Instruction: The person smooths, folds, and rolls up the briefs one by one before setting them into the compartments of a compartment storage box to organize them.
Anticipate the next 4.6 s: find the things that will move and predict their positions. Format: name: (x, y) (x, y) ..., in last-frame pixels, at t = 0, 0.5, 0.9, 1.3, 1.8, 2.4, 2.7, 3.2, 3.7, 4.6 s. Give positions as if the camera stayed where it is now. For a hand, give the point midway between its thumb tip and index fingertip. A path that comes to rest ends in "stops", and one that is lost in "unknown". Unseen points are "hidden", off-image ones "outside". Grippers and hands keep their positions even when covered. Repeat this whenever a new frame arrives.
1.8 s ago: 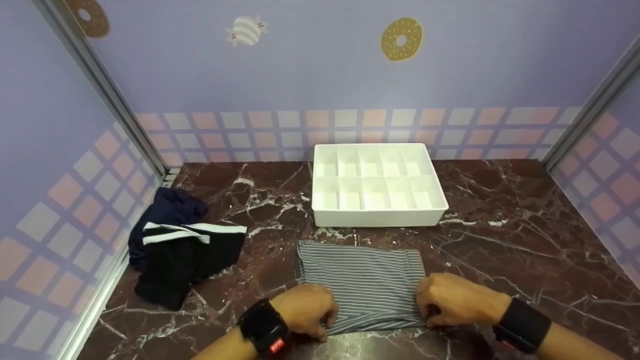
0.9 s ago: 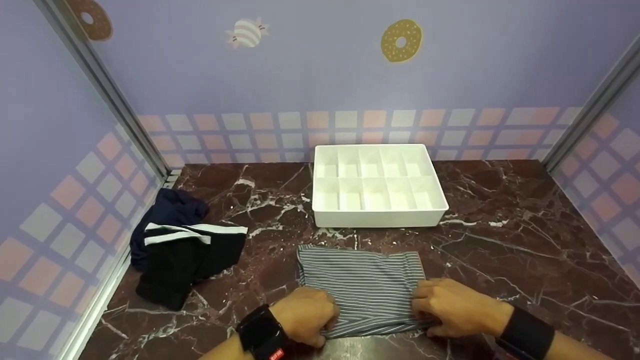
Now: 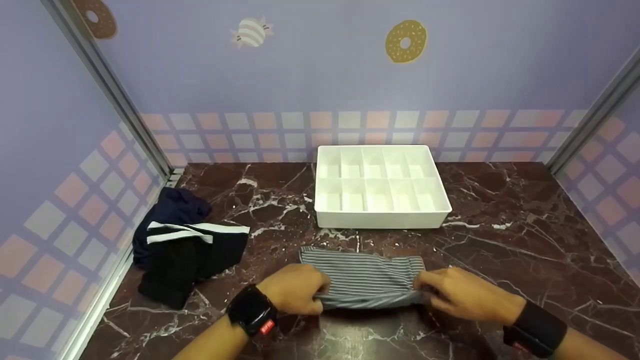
grey striped briefs: (366, 281) (368, 273) (365, 268) (365, 268) (365, 266) (367, 267) (367, 272) (375, 288) (376, 293) (376, 296)
left hand: (313, 297) (318, 254) (317, 242) (327, 245) (332, 261) (329, 265) (327, 271) (339, 316) (364, 341) (373, 347)
right hand: (418, 290) (412, 253) (405, 250) (396, 248) (393, 259) (399, 258) (401, 255) (400, 247) (385, 244) (378, 278)

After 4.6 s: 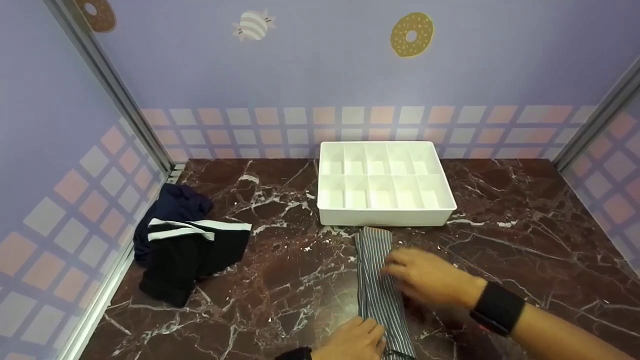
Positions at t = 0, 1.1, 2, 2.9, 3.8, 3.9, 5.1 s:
grey striped briefs: (380, 295) (378, 279) (377, 275) (377, 269) (374, 265) (374, 265) (373, 272)
left hand: (377, 346) (373, 322) (371, 301) (364, 291) (363, 282) (363, 281) (365, 270)
right hand: (382, 277) (381, 313) (382, 302) (383, 294) (376, 281) stops

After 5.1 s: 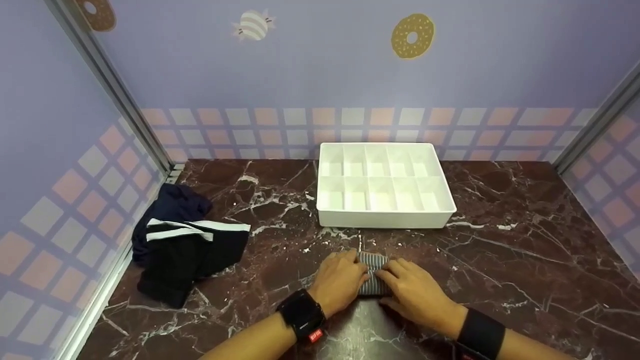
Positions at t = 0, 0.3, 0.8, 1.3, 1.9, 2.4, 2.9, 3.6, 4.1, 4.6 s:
grey striped briefs: (372, 274) (373, 276) (373, 280) (373, 277) (372, 281) (374, 272) (372, 272) (368, 273) (369, 271) (377, 208)
left hand: (364, 272) (359, 279) (361, 275) (365, 270) (361, 284) (362, 263) (358, 263) (358, 263) (359, 261) (354, 217)
right hand: (374, 281) (377, 275) (373, 279) (373, 273) (368, 275) (370, 266) (369, 264) (369, 259) (366, 261) (382, 207)

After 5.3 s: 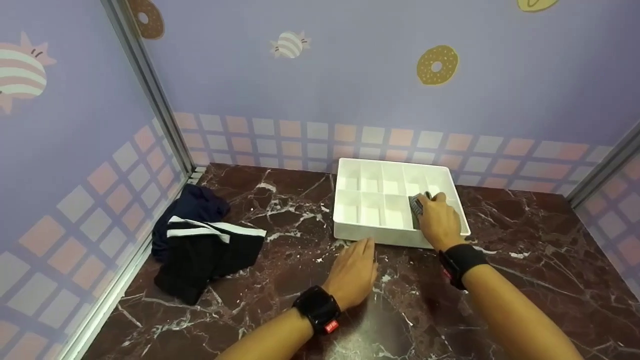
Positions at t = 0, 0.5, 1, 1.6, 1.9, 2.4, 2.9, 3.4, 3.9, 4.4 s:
black briefs with white trim: (204, 254) (204, 254) (204, 254) (204, 254) (210, 258) (229, 259) (266, 266) (300, 274) (349, 282) (367, 285)
left hand: (371, 246) (365, 250) (352, 243) (251, 217) (214, 228) (219, 238) (239, 227) (238, 236) (275, 242) (307, 258)
right hand: (416, 201) (417, 210) (407, 210) (343, 222) (294, 234) (273, 247) (314, 250) (362, 269) (416, 273) (433, 270)

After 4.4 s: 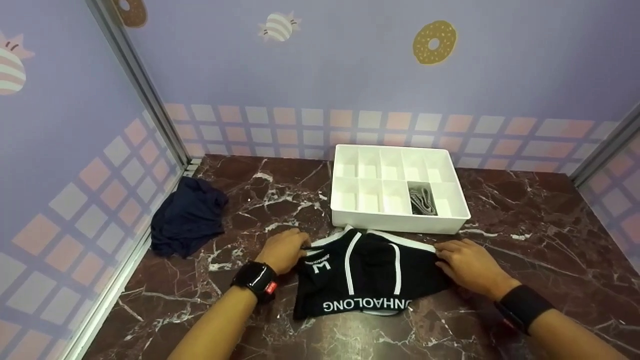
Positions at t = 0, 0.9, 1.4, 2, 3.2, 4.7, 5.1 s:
black briefs with white trim: (366, 272) (365, 275) (366, 294) (382, 293) (402, 309) (392, 314) (388, 308)
left hand: (305, 247) (332, 269) (333, 294) (377, 344) (359, 258) (359, 266) (334, 256)
right hand: (433, 255) (387, 281) (395, 260) (371, 251) (400, 258) (414, 275) (423, 266)

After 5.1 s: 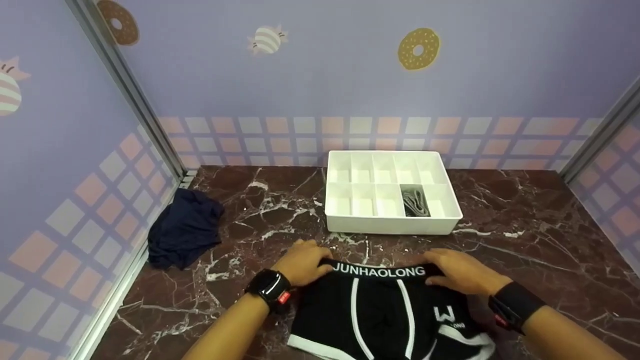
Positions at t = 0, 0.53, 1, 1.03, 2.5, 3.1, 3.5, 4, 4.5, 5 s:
black briefs with white trim: (384, 310) (378, 304) (375, 304) (374, 304) (373, 303) (371, 297) (379, 295) (378, 295) (378, 301) (374, 303)
left hand: (330, 261) (337, 263) (337, 280) (337, 279) (334, 283) (437, 338) (461, 358) (434, 337) (314, 283) (309, 293)
right hand: (418, 267) (422, 268) (439, 320) (441, 321) (456, 313) (431, 268) (439, 264) (419, 259) (355, 256) (320, 257)

